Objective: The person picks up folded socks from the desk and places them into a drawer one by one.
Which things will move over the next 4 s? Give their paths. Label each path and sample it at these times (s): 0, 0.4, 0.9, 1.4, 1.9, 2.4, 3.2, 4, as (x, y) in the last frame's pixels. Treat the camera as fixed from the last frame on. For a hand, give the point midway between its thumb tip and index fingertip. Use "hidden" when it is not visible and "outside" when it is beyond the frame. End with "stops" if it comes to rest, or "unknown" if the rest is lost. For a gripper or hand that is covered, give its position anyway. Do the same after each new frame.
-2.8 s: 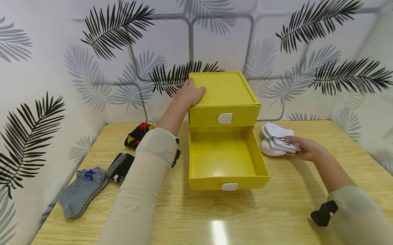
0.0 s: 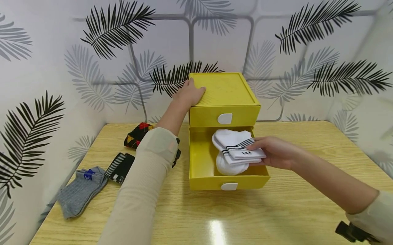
black socks with white stripes: (120, 168) (120, 168) (120, 168) (120, 168) (120, 168) (120, 168) (120, 168) (151, 167)
right hand: (241, 144) (237, 144) (241, 149) (244, 116) (240, 85) stops

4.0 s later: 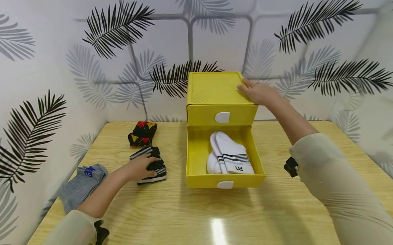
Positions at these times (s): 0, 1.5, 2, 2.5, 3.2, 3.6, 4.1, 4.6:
black socks with white stripes: (149, 165) (155, 162) (157, 162) (157, 163) (161, 153) (161, 145) (185, 149) (211, 149)
left hand: (163, 163) (153, 154) (151, 154) (157, 158) (159, 151) (159, 144) (179, 145) (205, 146)

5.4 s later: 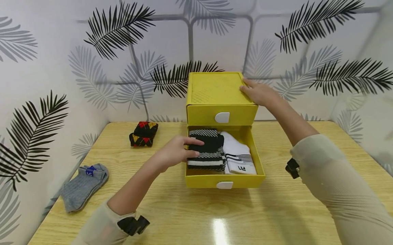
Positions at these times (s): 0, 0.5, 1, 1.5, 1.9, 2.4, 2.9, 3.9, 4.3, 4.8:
black socks with white stripes: (206, 150) (208, 153) (205, 153) (203, 149) (203, 149) (203, 149) (203, 149) (206, 139) (207, 139) (203, 144)
left hand: (203, 147) (207, 152) (200, 148) (238, 195) (234, 185) (232, 176) (231, 167) (217, 138) (220, 140) (241, 182)

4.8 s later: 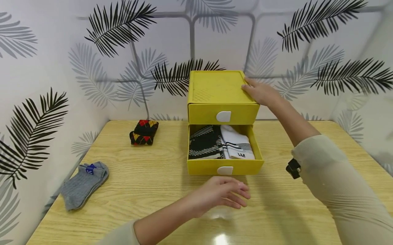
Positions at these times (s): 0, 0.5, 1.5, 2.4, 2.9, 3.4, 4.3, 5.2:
yellow drawer with white handle: (225, 153) (225, 153) (221, 139) (221, 134) stops
yellow drawer with white handle: hidden hidden hidden (219, 150) (219, 150) (218, 149) (219, 161) (222, 168)
left hand: (243, 181) (235, 164) (229, 140) (229, 135) (224, 146) (221, 148) (222, 165) (226, 181)

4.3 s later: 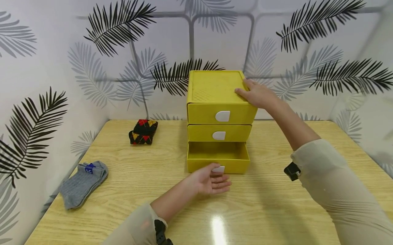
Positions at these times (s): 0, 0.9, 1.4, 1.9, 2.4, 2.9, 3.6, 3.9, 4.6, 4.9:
black, red and yellow argyle socks: (143, 132) (143, 132) (143, 132) (143, 132) (143, 132) (143, 132) (146, 133) (146, 141) (148, 141) (152, 141)
yellow drawer with white handle: (218, 160) (220, 168) (221, 174) stops
left hand: (221, 164) (225, 180) (226, 190) (229, 194) (209, 157) (153, 117) (149, 132) (150, 137) (149, 137) (153, 137)

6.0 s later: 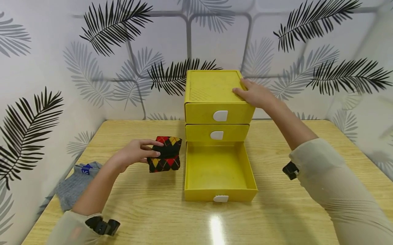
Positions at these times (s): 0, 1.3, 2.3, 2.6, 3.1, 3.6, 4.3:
black, red and yellow argyle socks: (165, 154) (220, 165) (232, 167) stops
left hand: (165, 147) (216, 159) (226, 162) (224, 161) (206, 150) (148, 137) unknown

